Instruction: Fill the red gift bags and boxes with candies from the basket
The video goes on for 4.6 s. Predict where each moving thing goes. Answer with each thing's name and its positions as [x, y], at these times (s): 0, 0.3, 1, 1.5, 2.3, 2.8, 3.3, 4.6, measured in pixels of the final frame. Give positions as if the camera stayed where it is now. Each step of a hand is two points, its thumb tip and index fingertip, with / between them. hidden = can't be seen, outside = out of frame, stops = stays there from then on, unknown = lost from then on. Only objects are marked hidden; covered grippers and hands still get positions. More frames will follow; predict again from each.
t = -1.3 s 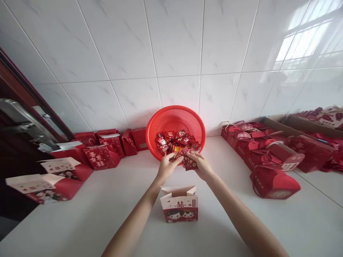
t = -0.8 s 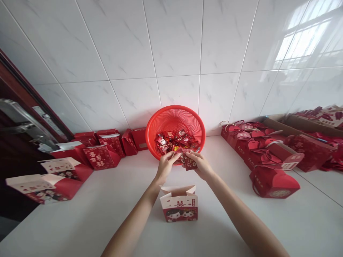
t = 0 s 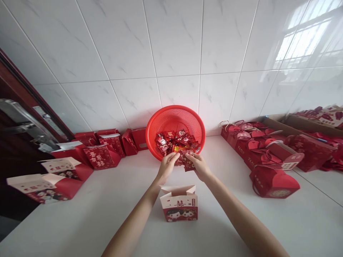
handful of red wrapped candies: [186, 161] [185, 162] [186, 162] [188, 161] [182, 173] stops
left hand: [182, 153]/[180, 158] [182, 155]/[181, 158] [181, 155]/[181, 159] [176, 151]/[178, 153] [173, 147]/[176, 146] [178, 150]/[178, 145] [183, 128]/[182, 123] [167, 142]/[171, 140]
right hand: [183, 153]/[183, 156] [182, 155]/[182, 157] [183, 155]/[182, 158] [185, 154]/[184, 156] [182, 166]/[178, 169] [183, 164]/[178, 167] [183, 163]/[179, 168] [185, 163]/[180, 165]

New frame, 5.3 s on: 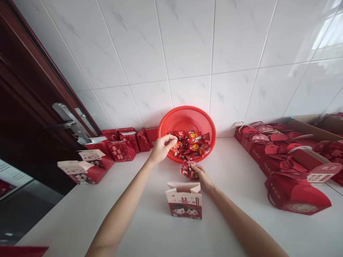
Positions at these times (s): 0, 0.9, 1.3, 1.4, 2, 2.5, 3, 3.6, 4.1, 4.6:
red and cream gift box with cartoon couple: [185, 202] [185, 202] [187, 198] [188, 185] [192, 176] [192, 176] [191, 177] [191, 179] stops
handful of red wrapped candies: [189, 170] [189, 168] [206, 154] [206, 153] [195, 155] [201, 155] [189, 164] hidden hidden hidden
left hand: [177, 140]/[177, 141] [176, 186]/[181, 189] [178, 182]/[182, 177] [181, 181]/[184, 170] [188, 172]/[191, 158] [188, 170]/[189, 158] [188, 170]/[191, 159] [188, 173]/[189, 159] [188, 172]/[190, 160] [187, 172]/[189, 163]
right hand: [190, 164]/[187, 165] [190, 166]/[188, 168] [204, 146]/[201, 146] [205, 146]/[201, 146] [194, 157]/[191, 158] [196, 150]/[195, 155] [189, 163]/[184, 162] [186, 169]/[188, 178] [181, 164]/[179, 160] unknown

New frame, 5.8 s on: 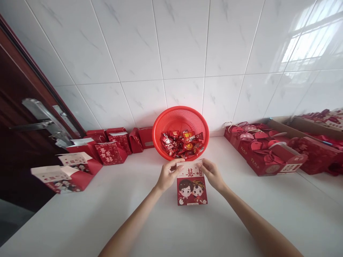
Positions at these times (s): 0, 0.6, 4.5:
right hand: [197, 163]/[203, 170] [198, 164]/[197, 170] [211, 191]/[211, 196]

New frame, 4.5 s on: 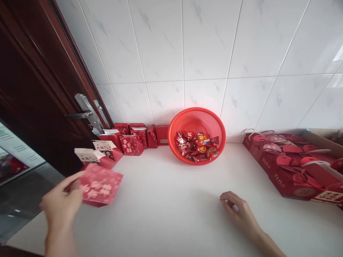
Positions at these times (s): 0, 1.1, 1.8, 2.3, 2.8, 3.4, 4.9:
right hand: [223, 200]/[222, 205] [201, 193]/[201, 182] [202, 190]/[203, 180] [203, 191]/[203, 180] [203, 191]/[203, 180] stops

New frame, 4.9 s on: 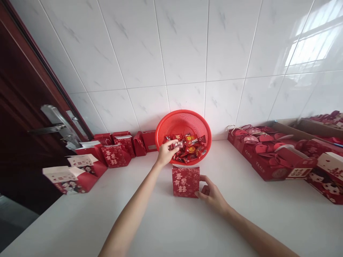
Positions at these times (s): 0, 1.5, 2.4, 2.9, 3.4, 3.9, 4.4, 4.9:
small bunch of dark red wrapped candies: hidden [199, 137] [200, 137] [202, 136] [201, 136] [200, 137] [197, 139] [187, 140]
left hand: [179, 148]/[179, 141] [176, 146]/[178, 144] [169, 144]/[172, 139] [169, 149]/[176, 147] [174, 161]/[184, 158] [179, 157]/[185, 155] [180, 142]/[181, 140] [180, 138]/[181, 137]
right hand: [196, 193]/[195, 180] [199, 131]/[200, 132] [198, 130]/[198, 132] [200, 129]/[200, 130] [199, 129]/[199, 131] [197, 130]/[198, 133] [195, 132]/[195, 134] [187, 135]/[187, 138]

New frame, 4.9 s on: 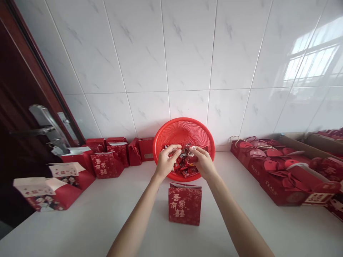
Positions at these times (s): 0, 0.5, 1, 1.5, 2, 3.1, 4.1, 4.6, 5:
small bunch of dark red wrapped candies: [189, 152] [191, 152] [191, 154] [219, 150] [218, 176] hidden [217, 152] [231, 149] [209, 155]
red snack packet with yellow emblem: hidden hidden hidden hidden hidden [182, 157] [204, 165] [217, 160] [198, 166]
left hand: [181, 149]/[182, 148] [183, 150]/[182, 149] [183, 153]/[185, 146] [184, 165]/[187, 163] [187, 162]/[188, 159] [173, 155]/[172, 151] [173, 165]/[177, 161] [181, 190]/[187, 187] [186, 183]/[188, 183]
right hand: [189, 147]/[189, 150] [192, 146]/[192, 149] [188, 154]/[188, 156] [218, 142]/[219, 144] [216, 167]/[218, 168] unknown

